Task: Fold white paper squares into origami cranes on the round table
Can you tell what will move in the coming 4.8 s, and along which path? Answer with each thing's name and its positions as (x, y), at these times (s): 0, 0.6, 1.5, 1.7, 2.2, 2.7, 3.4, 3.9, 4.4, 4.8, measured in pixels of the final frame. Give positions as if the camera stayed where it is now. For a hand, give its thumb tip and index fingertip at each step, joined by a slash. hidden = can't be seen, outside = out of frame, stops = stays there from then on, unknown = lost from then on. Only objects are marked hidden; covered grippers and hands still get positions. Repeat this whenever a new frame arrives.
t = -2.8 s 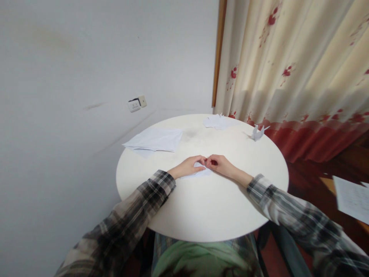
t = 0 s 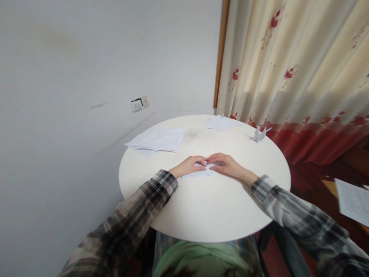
left hand: (206, 170)/(206, 168) (207, 167)/(207, 167) (206, 164)/(207, 162) (208, 167)/(205, 164) (209, 167)/(206, 163) (210, 167)/(206, 165) (206, 163)/(208, 162) (202, 159)/(205, 159) (199, 159)/(201, 160) (204, 162)/(204, 161)
right hand: (212, 169)/(208, 164) (210, 168)/(210, 169) (212, 163)/(209, 163) (210, 164)/(209, 164) (209, 166)/(206, 162) (209, 165)/(209, 164) (211, 162)/(210, 163) (217, 160)/(211, 160) (219, 159)/(215, 160) (217, 161)/(213, 162)

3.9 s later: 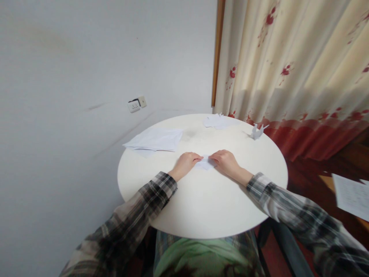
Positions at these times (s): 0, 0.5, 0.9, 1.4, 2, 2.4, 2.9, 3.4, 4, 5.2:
partly folded white origami paper: (204, 164) (205, 163) (206, 164) (205, 168) (205, 168) (197, 144) (204, 165) (204, 168) (203, 169) (206, 160)
left hand: (201, 160)/(203, 160) (198, 160)/(199, 160) (202, 163)/(203, 162) (206, 166)/(207, 166) (204, 165)/(204, 165) (193, 147)/(194, 146) (205, 162)/(205, 160) (201, 165)/(205, 161) (189, 144)/(191, 143) (204, 162)/(206, 161)
right hand: (215, 159)/(209, 160) (218, 159)/(214, 160) (215, 161)/(212, 162) (208, 166)/(208, 167) (210, 165)/(207, 166) (227, 147)/(224, 142) (215, 154)/(216, 145) (211, 163)/(210, 157) (213, 167)/(206, 167) (208, 164)/(208, 165)

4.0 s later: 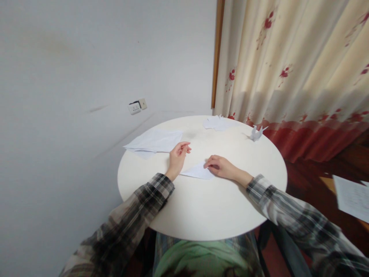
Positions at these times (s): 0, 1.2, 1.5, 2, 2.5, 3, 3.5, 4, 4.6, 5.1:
partly folded white origami paper: (201, 171) (204, 161) (204, 161) (204, 160) (204, 160) (204, 162) (202, 166) (204, 168) stops
left hand: (187, 146)/(190, 145) (202, 163)/(204, 163) (200, 162)/(202, 162) (201, 163)/(205, 164) (202, 165)/(204, 166) (200, 165)/(202, 165) (203, 167)/(203, 163) (203, 170)/(206, 168) (199, 169)/(207, 166) (201, 168)/(207, 167)
right hand: (211, 168)/(204, 169) (207, 165)/(206, 166) (209, 164)/(211, 167) (210, 164)/(207, 164) (210, 164)/(204, 162) (211, 160)/(206, 161) (214, 164)/(206, 166) (213, 166)/(205, 169) (215, 171)/(207, 167) (209, 165)/(209, 168)

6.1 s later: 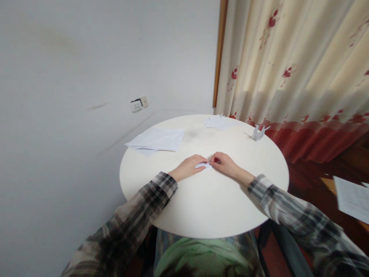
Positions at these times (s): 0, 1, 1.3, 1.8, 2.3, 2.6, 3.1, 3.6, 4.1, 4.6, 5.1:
right hand: (212, 164)/(212, 164) (219, 163)/(210, 162) (221, 162)/(214, 162) (215, 163)/(210, 164) (209, 166)/(209, 165) (209, 164)/(209, 165) (210, 165)/(209, 166) (211, 163)/(208, 163) (211, 163)/(209, 163) (213, 162)/(210, 164) (208, 171)/(209, 171)

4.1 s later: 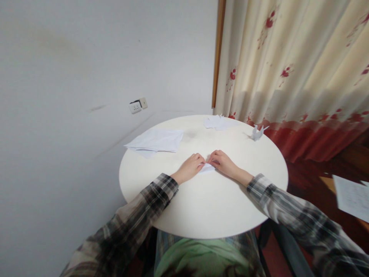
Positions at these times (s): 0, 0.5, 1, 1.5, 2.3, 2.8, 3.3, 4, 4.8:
partly folded white origami paper: (206, 167) (207, 167) (206, 172) (205, 173) (205, 173) (203, 174) stops
left hand: (204, 165)/(206, 165) (204, 166)/(207, 163) (207, 168)/(210, 166) (206, 168)/(210, 162) (205, 169)/(209, 160) (207, 164)/(204, 154) (206, 164)/(205, 154) (205, 164)/(207, 159) (203, 166)/(200, 167)
right hand: (211, 163)/(209, 164) (212, 163)/(210, 164) (207, 172)/(209, 172) (208, 183)/(209, 172) (209, 194)/(209, 178) (207, 199)/(208, 181) (198, 183)/(205, 180) (203, 192)/(204, 179) (208, 169)/(208, 164)

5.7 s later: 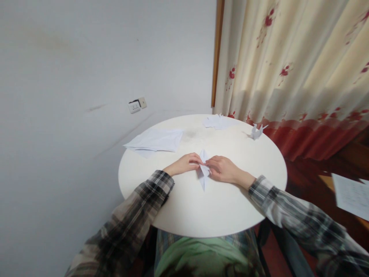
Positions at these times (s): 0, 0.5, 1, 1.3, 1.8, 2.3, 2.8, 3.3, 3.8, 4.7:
left hand: (200, 166)/(204, 167) (203, 164)/(200, 167) (203, 161)/(200, 165) (203, 167)/(202, 166) (201, 165)/(203, 166) (202, 165)/(201, 165) (203, 162)/(201, 163) (203, 162)/(205, 150) (203, 162)/(201, 155) (206, 158)/(206, 156)
right hand: (211, 171)/(205, 167) (207, 164)/(211, 168) (207, 162)/(211, 164) (208, 167)/(211, 167) (210, 165)/(208, 167) (208, 163)/(210, 165) (207, 162)/(209, 161) (207, 162)/(203, 155) (207, 162)/(207, 156) (207, 159)/(205, 159)

